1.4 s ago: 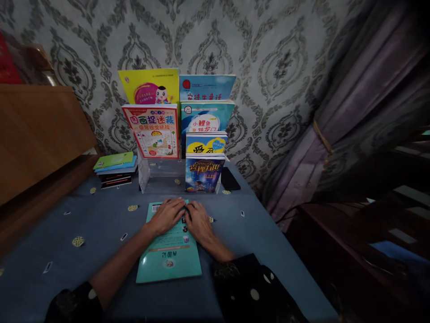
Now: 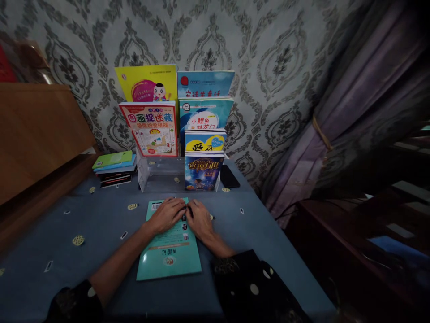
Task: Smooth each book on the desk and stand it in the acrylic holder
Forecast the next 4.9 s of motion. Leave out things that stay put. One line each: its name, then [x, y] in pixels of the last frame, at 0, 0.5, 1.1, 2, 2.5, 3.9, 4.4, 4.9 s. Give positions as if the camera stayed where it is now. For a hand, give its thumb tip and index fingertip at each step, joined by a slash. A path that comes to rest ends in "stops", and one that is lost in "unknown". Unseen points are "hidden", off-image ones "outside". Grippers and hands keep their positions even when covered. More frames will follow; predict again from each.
book with teal back cover (西游记): [169, 237] [169, 237] [169, 236] [164, 231] [163, 232] [162, 225] stops
left hand: [185, 211]/[188, 207] [186, 210]/[189, 208] [186, 213]/[190, 210] [164, 199]/[159, 202] [164, 199]/[159, 201] [158, 202]/[158, 203] [161, 201]/[160, 202] [165, 201]/[163, 203]

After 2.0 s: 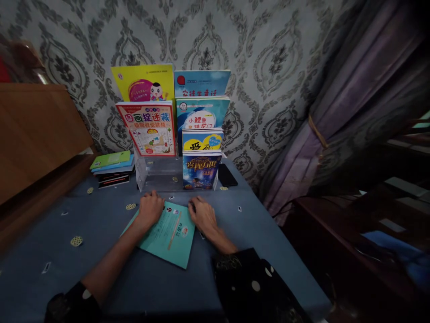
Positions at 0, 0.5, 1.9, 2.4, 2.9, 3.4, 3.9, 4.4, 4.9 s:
left hand: [163, 199]/[158, 201] [163, 198]/[158, 201] [156, 202]/[157, 202] [160, 201]/[159, 202] [164, 200]/[161, 202] [171, 203]/[167, 203] [175, 206]/[175, 201] [175, 206]/[176, 201] [178, 209]/[180, 203]

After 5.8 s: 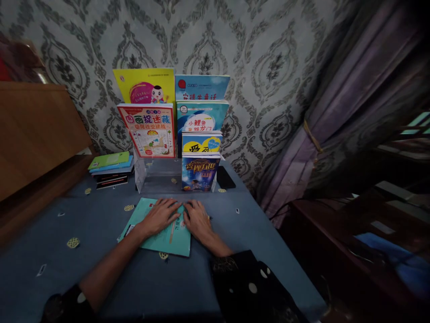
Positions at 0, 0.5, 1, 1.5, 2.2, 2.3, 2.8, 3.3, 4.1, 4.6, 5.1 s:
book with teal back cover (西游记): [158, 226] [158, 226] [158, 226] [158, 226] [158, 226] [158, 226] [158, 225] [161, 234] [159, 251] [158, 241] [158, 242]
left hand: [180, 215]/[182, 204] [179, 214]/[183, 205] [179, 214]/[183, 205] [179, 214]/[182, 205] [179, 214]/[183, 206] [179, 214]/[182, 206] [181, 215]/[183, 205] [176, 213]/[174, 203] [179, 212]/[182, 204] [164, 202]/[164, 198] [166, 203]/[166, 199]

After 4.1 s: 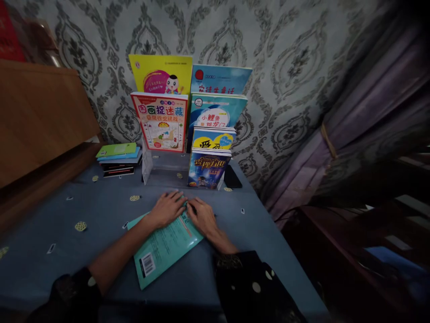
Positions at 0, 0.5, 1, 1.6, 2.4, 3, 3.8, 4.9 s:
book with teal back cover (西游记): [163, 242] [162, 232] [162, 233] [164, 230] stops
left hand: [184, 207]/[187, 199] [170, 196]/[170, 192] [172, 196]/[172, 193] [163, 197]/[165, 196] [178, 203]/[179, 195] [186, 211]/[187, 197] [192, 217]/[197, 201] [193, 288]/[204, 254]
right hand: [188, 205]/[185, 207] [190, 205]/[188, 208] [189, 207]/[185, 205] [189, 207]/[184, 202] [188, 207]/[184, 203] [191, 204]/[186, 198] [194, 201]/[189, 196] [190, 207]/[185, 200]

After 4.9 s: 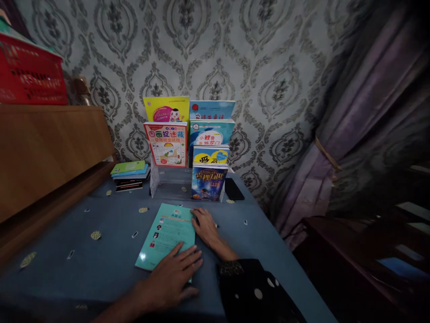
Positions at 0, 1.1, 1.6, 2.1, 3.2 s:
book with teal back cover (西游记): [169, 239] [156, 230] [159, 234] [159, 234] [170, 246]
left hand: [197, 295]/[207, 262] [150, 238]/[151, 224] [157, 251]/[157, 230] [161, 290]/[161, 240] [143, 259]/[149, 246]
right hand: [193, 218]/[189, 211] [156, 256]/[150, 258] [137, 219]/[135, 210] [148, 222]/[148, 208] [202, 274]/[198, 241]

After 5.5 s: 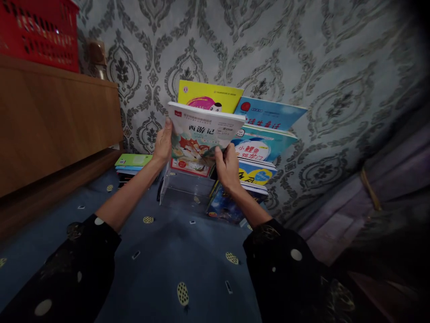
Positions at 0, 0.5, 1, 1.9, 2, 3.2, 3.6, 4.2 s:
book with teal back cover (西游记): [200, 139] [197, 143] [196, 148] [196, 147] [196, 147] [200, 147] stops
right hand: [216, 147]/[216, 148] [222, 142]/[224, 124] [211, 158]/[214, 145] [204, 164]/[211, 155] [204, 164]/[210, 155] [180, 238]/[175, 235] unknown

